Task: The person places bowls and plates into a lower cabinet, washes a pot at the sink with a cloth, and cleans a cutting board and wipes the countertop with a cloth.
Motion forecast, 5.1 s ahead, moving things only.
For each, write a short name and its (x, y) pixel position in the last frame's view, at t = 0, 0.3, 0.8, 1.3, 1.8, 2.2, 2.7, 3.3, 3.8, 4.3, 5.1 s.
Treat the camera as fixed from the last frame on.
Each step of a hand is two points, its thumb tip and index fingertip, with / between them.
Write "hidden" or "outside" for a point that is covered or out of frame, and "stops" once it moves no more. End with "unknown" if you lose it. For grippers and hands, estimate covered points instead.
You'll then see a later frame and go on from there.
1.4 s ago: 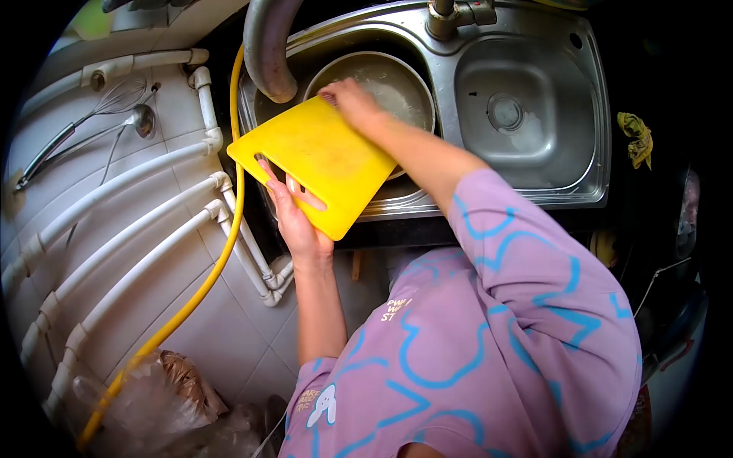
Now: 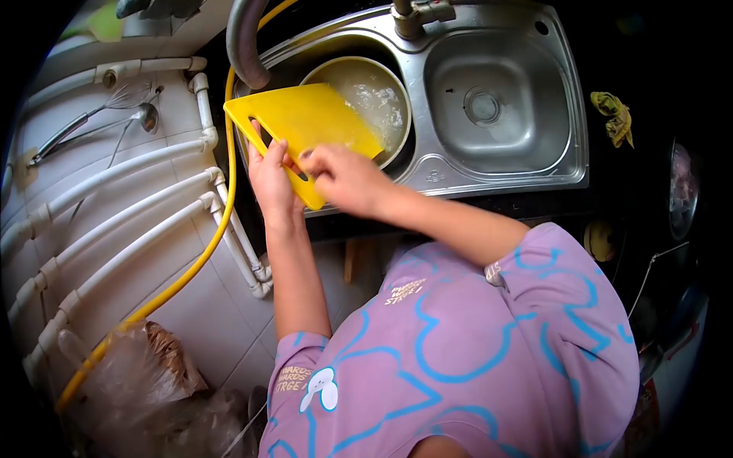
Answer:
yellow cutting board: (304, 132) (281, 156) (303, 223) (392, 231) (507, 123) (582, 92) (623, 96) (611, 117) stops
yellow cloth: (614, 117) (614, 117) (614, 117) (614, 117) (631, 85) (602, 189) (654, 177) (648, 168) (636, 135) (531, 182) (515, 160)
left hand: (280, 139)/(265, 120) (263, 183)/(230, 152) (284, 284)/(246, 262) (366, 338)/(325, 309) (554, 207)/(516, 153) (610, 132)/(593, 101) (635, 150)/(621, 121) (619, 161)/(618, 153) (615, 159)/(595, 167) (437, 195)/(445, 201) (352, 166)/(342, 153)
right hand: (323, 170)/(319, 162) (357, 138)/(356, 135) (385, 123)/(385, 117) (555, 113)/(549, 105) (650, 96)/(653, 86) (627, 165)/(622, 150) (682, 162)/(677, 151) (669, 143)/(666, 139) (661, 149)/(662, 140) (557, 211)/(546, 194) (529, 150)/(519, 135)

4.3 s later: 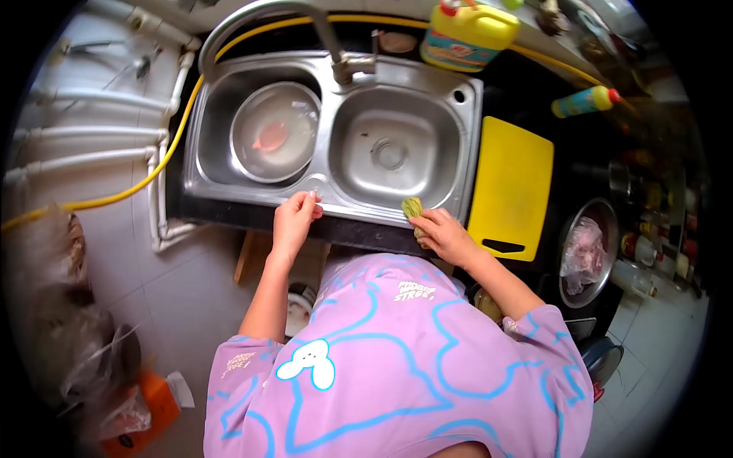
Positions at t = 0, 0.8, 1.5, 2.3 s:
yellow cloth: (416, 218) (405, 192) hidden hidden
left hand: (321, 190)/(327, 199) (267, 153)/(264, 141) (295, 116)/(294, 129) (294, 131)/(289, 133)
right hand: (429, 238)/(420, 220) (412, 175)/(408, 162) (493, 264)/(492, 256) (489, 298)/(489, 290)

